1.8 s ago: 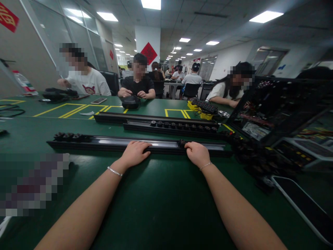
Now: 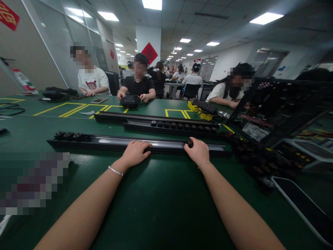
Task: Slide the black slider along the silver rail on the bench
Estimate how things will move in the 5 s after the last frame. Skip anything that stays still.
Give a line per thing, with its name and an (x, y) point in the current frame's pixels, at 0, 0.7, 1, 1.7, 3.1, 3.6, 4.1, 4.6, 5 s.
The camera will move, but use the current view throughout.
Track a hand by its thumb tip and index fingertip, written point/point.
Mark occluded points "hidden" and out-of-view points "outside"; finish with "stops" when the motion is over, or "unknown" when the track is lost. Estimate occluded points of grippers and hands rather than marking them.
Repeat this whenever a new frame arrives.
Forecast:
black slider with rollers: (190, 143) (192, 143) (195, 142) (197, 142) (204, 144) (206, 143) (209, 143) (211, 144) (214, 145)
right hand: (187, 144)/(189, 139) (189, 145)/(192, 139) (191, 145)/(194, 138) (194, 145)/(196, 138) (200, 145)/(204, 139) (202, 146)/(206, 139) (205, 146)/(208, 140) (207, 146)/(211, 141) (209, 146)/(214, 140)

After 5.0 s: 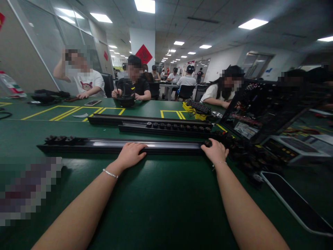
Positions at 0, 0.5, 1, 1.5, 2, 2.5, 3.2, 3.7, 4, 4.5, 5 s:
black slider with rollers: (208, 144) (210, 143) (213, 143) (218, 144) (221, 143) (223, 144) (230, 145) hidden hidden hidden hidden
left hand: (146, 153)/(147, 147) (146, 153)/(147, 147) (146, 153)/(147, 147) (146, 153)/(147, 147) (146, 153)/(146, 148) (146, 153)/(146, 147) (145, 153)/(146, 148) (145, 153)/(146, 148) (146, 152)/(146, 148) (112, 140)/(107, 133) (94, 139)/(82, 132)
right hand: (203, 145)/(208, 140) (205, 145)/(210, 140) (209, 146)/(214, 140) (213, 146)/(217, 141) (215, 146)/(221, 141) (218, 146)/(222, 142) (225, 147)/(230, 143) unknown

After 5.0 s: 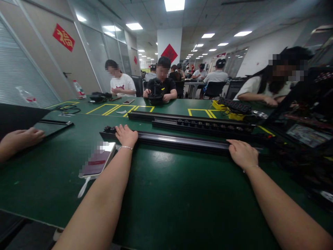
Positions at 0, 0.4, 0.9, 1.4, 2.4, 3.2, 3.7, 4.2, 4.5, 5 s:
black slider with rollers: (129, 132) (129, 132) (130, 132) (130, 131) (132, 131) (134, 132) (136, 132) (137, 132) stops
left hand: (134, 131)/(126, 125) (134, 131)/(130, 127) (134, 133)/(124, 127) (134, 133)/(127, 127) (137, 130)/(133, 129) (138, 132)/(133, 129) (139, 133)/(134, 130) (140, 134)/(134, 130) (140, 134)/(135, 130) (141, 134)/(137, 131)

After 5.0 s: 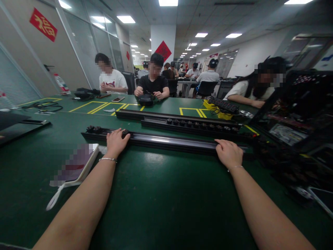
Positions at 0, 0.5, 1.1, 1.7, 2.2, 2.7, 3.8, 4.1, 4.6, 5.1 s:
black slider with rollers: (125, 133) (127, 133) (130, 133) (132, 133) (134, 134) (137, 134) (140, 134) (142, 135) stops
left hand: (129, 135)/(125, 130) (130, 135)/(126, 131) (132, 136)/(129, 131) (135, 136)/(132, 131) (135, 137)/(133, 131) (138, 137)/(136, 131) (141, 138)/(139, 132) (142, 138)/(141, 132) stops

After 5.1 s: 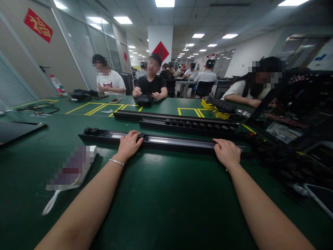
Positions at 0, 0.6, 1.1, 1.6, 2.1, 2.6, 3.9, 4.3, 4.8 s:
black slider with rollers: (141, 136) (143, 136) (144, 137) (146, 137) (150, 138) (151, 138) (154, 138) stops
left hand: (142, 138)/(141, 134) (145, 140)/(142, 134) (146, 141)/(142, 135) (146, 141)/(144, 136) (151, 143)/(148, 136) (152, 144)/(149, 137) (156, 146)/(152, 137) stops

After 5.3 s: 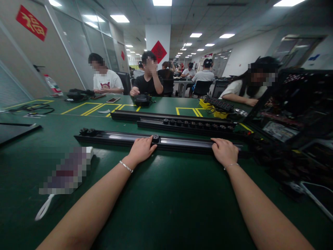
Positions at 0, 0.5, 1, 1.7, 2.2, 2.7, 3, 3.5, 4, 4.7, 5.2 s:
black slider with rollers: (156, 139) (156, 139) (158, 139) (158, 139) (162, 140) (164, 139) (164, 139) (167, 140) (170, 140) (171, 140) (175, 140)
left hand: (157, 145)/(153, 137) (157, 146)/(154, 137) (160, 145)/(154, 139) (159, 145)/(155, 138) (162, 145)/(159, 137) (163, 146)/(160, 137) stops
right hand: (215, 144)/(211, 140) (215, 144)/(211, 139) (215, 144)/(211, 140) (215, 144)/(211, 140) (216, 144)/(212, 140) (172, 152)/(165, 144) (170, 151)/(166, 143) (173, 150)/(169, 144) (176, 149)/(172, 144) (179, 149)/(174, 144) (181, 149)/(177, 145)

